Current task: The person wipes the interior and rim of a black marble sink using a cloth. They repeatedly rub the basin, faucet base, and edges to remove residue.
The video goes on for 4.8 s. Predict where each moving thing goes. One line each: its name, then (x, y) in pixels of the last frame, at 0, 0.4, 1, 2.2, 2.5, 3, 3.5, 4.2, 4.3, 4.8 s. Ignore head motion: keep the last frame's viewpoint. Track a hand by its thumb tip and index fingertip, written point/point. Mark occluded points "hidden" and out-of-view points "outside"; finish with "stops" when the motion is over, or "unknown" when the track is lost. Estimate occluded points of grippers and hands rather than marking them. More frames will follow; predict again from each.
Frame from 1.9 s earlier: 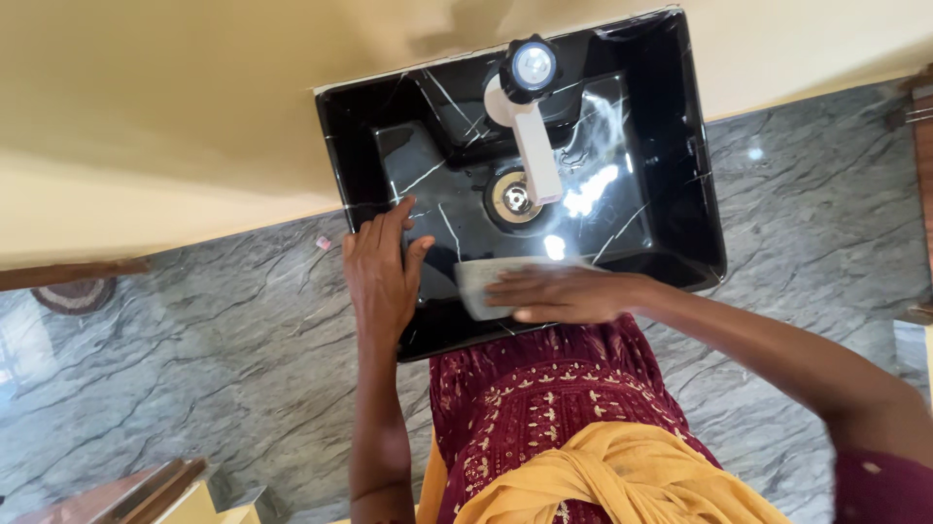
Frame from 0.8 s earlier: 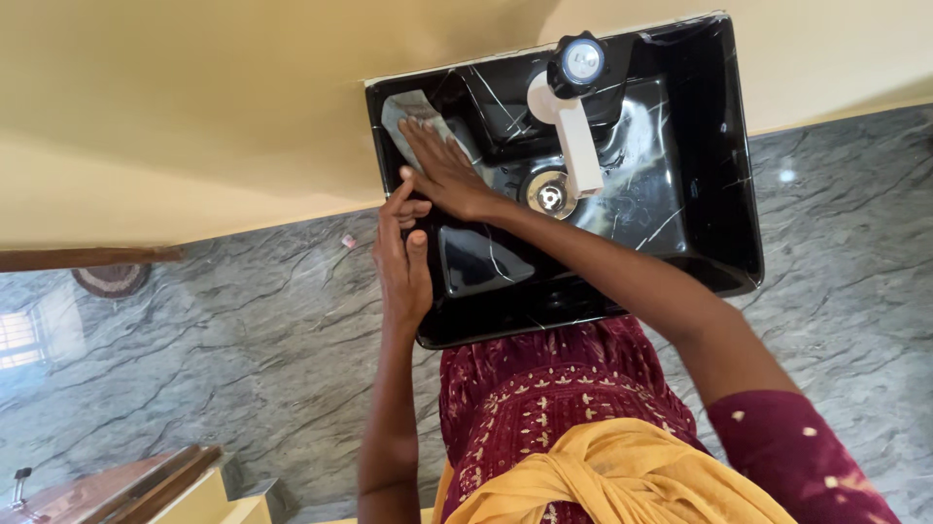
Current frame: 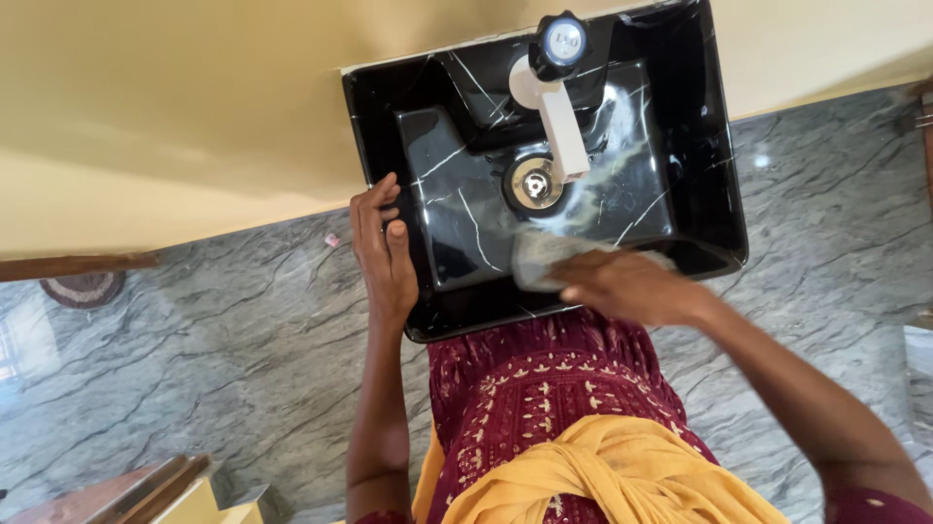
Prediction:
grey cleaning cloth: (571, 263) (479, 284) (652, 221) (476, 217) (524, 179) (573, 181) (511, 244) (481, 262) (474, 258) (431, 138)
left hand: (396, 219)/(394, 176) (404, 212)/(403, 180) (415, 212)/(412, 186) (425, 208)/(417, 186) (423, 208)/(417, 188) (428, 208)/(422, 187) (431, 208)/(422, 189) (410, 207)/(414, 189) (403, 205)/(410, 185) (424, 209)/(417, 183)
right hand: (565, 295)/(548, 274) (477, 329)/(443, 305) (630, 265)/(624, 218) (460, 277)/(439, 214) (508, 232)/(508, 159) (547, 233)/(545, 174) (496, 286)/(468, 247) (481, 303)/(450, 282) (477, 300)/(444, 274) (401, 171)/(399, 115)

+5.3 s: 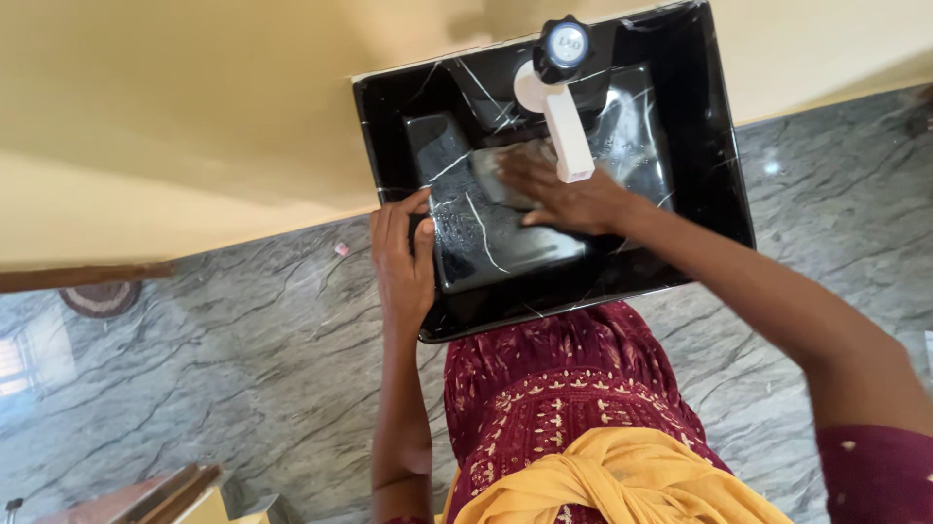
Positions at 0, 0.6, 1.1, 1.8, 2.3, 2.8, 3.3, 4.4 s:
grey cleaning cloth: (522, 175) (642, 134) (630, 195) (563, 179) (506, 269) (544, 283) (527, 296) (460, 316)
left hand: (431, 215)/(426, 193) (437, 214)/(431, 195) (438, 215)/(429, 194) (442, 214)/(434, 199) (436, 214)/(428, 196) (421, 210)/(422, 193) (397, 220)/(396, 201) (353, 269)/(333, 244)
right hand: (525, 229)/(501, 175) (598, 186)/(621, 115) (594, 247)/(584, 180) (537, 237)/(529, 172) (521, 320)/(482, 294) (541, 312)/(516, 296) (497, 348)/(487, 295) (414, 340)/(419, 311)

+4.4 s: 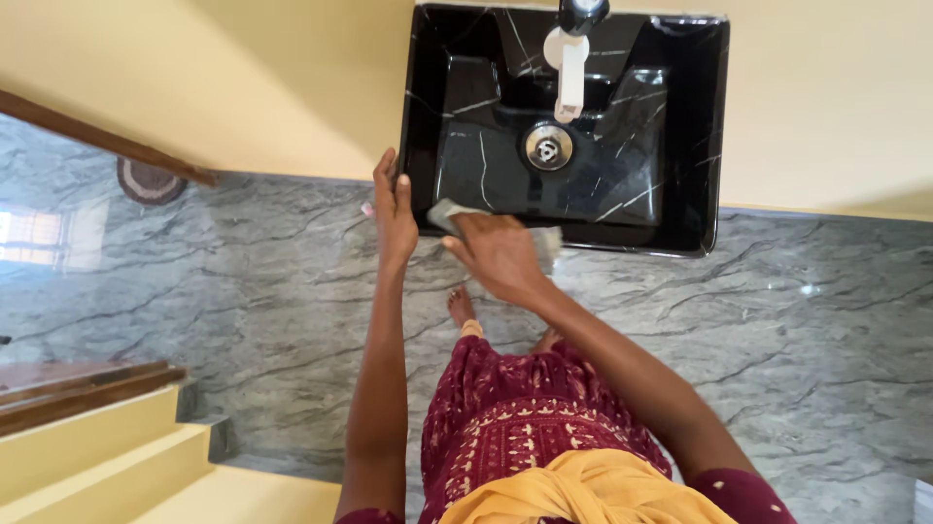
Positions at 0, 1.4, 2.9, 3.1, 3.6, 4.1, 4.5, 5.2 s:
grey cleaning cloth: (493, 233) (508, 204) (501, 77) (518, 73) (521, 161) (543, 127) (534, 87) (568, 119)
left hand: (402, 176)/(391, 150) (419, 172)/(429, 147) (474, 184)/(464, 150) (467, 179)/(466, 152) (461, 150)/(459, 121) (511, 131)/(501, 99) (508, 129)/(496, 101) (514, 139)/(495, 100)
right hand: (445, 242)/(456, 221) (484, 213)/(481, 185) (484, 72)/(500, 7) (505, 31)/(519, 6) (495, 158)/(510, 121) (512, 140)/(521, 90) (503, 102)/(508, 53) (545, 141)/(542, 90)

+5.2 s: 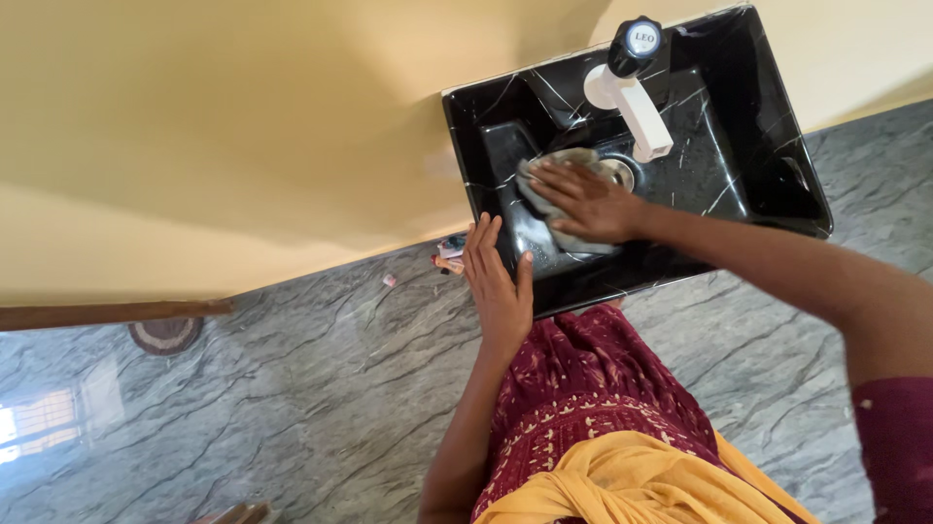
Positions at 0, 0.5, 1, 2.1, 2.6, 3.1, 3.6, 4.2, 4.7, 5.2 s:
grey cleaning cloth: (569, 198) (666, 176) (544, 196) (679, 126) (645, 240) (561, 296) (626, 245) (622, 251) (643, 219) (631, 151)
left hand: (529, 251)/(498, 219) (527, 253)/(500, 222) (528, 255)/(501, 225) (506, 258)/(488, 233) (501, 257)/(482, 236) (496, 258)/(480, 237) (586, 274)/(559, 236) (566, 236)/(571, 240) (644, 235)/(640, 205) (659, 150)/(650, 109)
right hand: (553, 225)/(535, 178) (638, 194)/(635, 149) (518, 225)/(500, 181) (646, 135)/(663, 84) (657, 270)/(626, 242) (535, 348)/(513, 306) (650, 232)/(636, 236) (668, 221)/(651, 187) (711, 185)/(707, 159) (725, 186)/(714, 163)

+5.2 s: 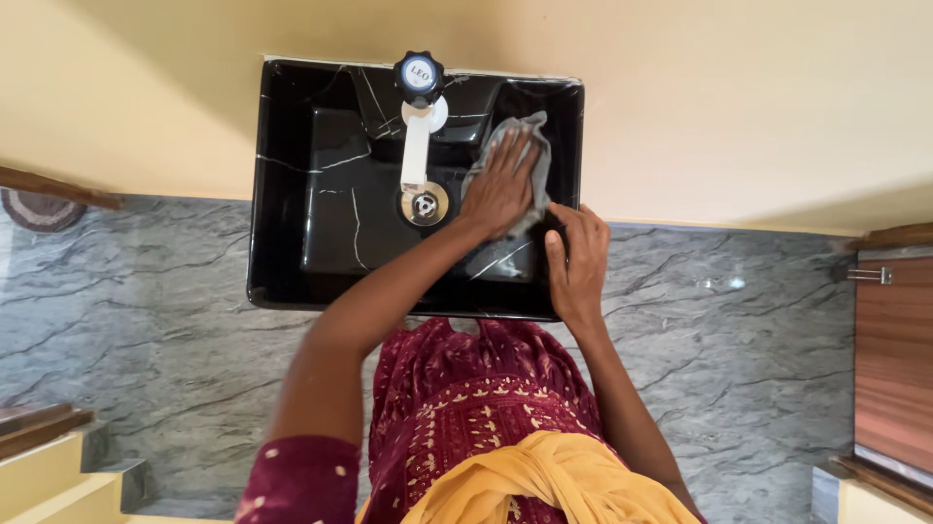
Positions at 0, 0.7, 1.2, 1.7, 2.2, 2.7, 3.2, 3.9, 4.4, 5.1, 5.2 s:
grey cleaning cloth: (510, 175) (492, 223) (518, 165) (450, 200) (341, 181) (419, 212) (504, 215) (359, 176) (360, 119) (343, 237) (362, 241)
left hand: (534, 182)/(536, 140) (496, 261)/(516, 218) (529, 184)/(535, 136) (443, 234)/(465, 188) (355, 207)/(347, 155) (446, 248)/(448, 198) (510, 272)/(535, 248) (382, 208)/(369, 159) (390, 148)/(373, 105) (366, 268)/(361, 258) (390, 272)/(380, 266)
right hand: (551, 231)/(554, 207) (540, 234)/(540, 220) (538, 236)/(536, 227) (539, 237)/(537, 228) (538, 238)/(537, 229) (535, 239)/(534, 230) (535, 240)/(538, 226) (537, 241)/(540, 229) (536, 241)/(539, 228) (526, 239)/(531, 227) (523, 239)/(529, 227)

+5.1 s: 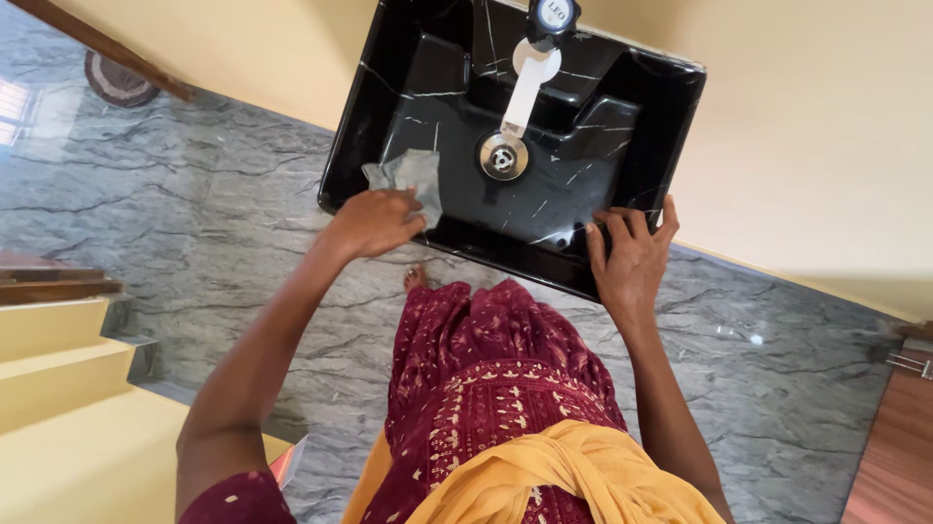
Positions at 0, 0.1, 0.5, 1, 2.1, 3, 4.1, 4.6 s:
grey cleaning cloth: (405, 185) (423, 193) (565, 242) (481, 239) (510, 263) (608, 238) (623, 234) (466, 211)
left hand: (422, 220)/(416, 211) (445, 229)/(432, 223) (582, 290)/(551, 278) (500, 257)/(483, 254) (456, 220)/(459, 198) (421, 149)/(407, 95) (432, 141)/(414, 97) (441, 141)/(422, 100)
right hand: (592, 226)/(599, 215) (590, 224)/(598, 214) (605, 217)/(603, 210) (612, 219)/(603, 214) (500, 249)/(516, 234) (598, 245)/(598, 236) (600, 239)/(612, 249) (415, 224)/(426, 204)

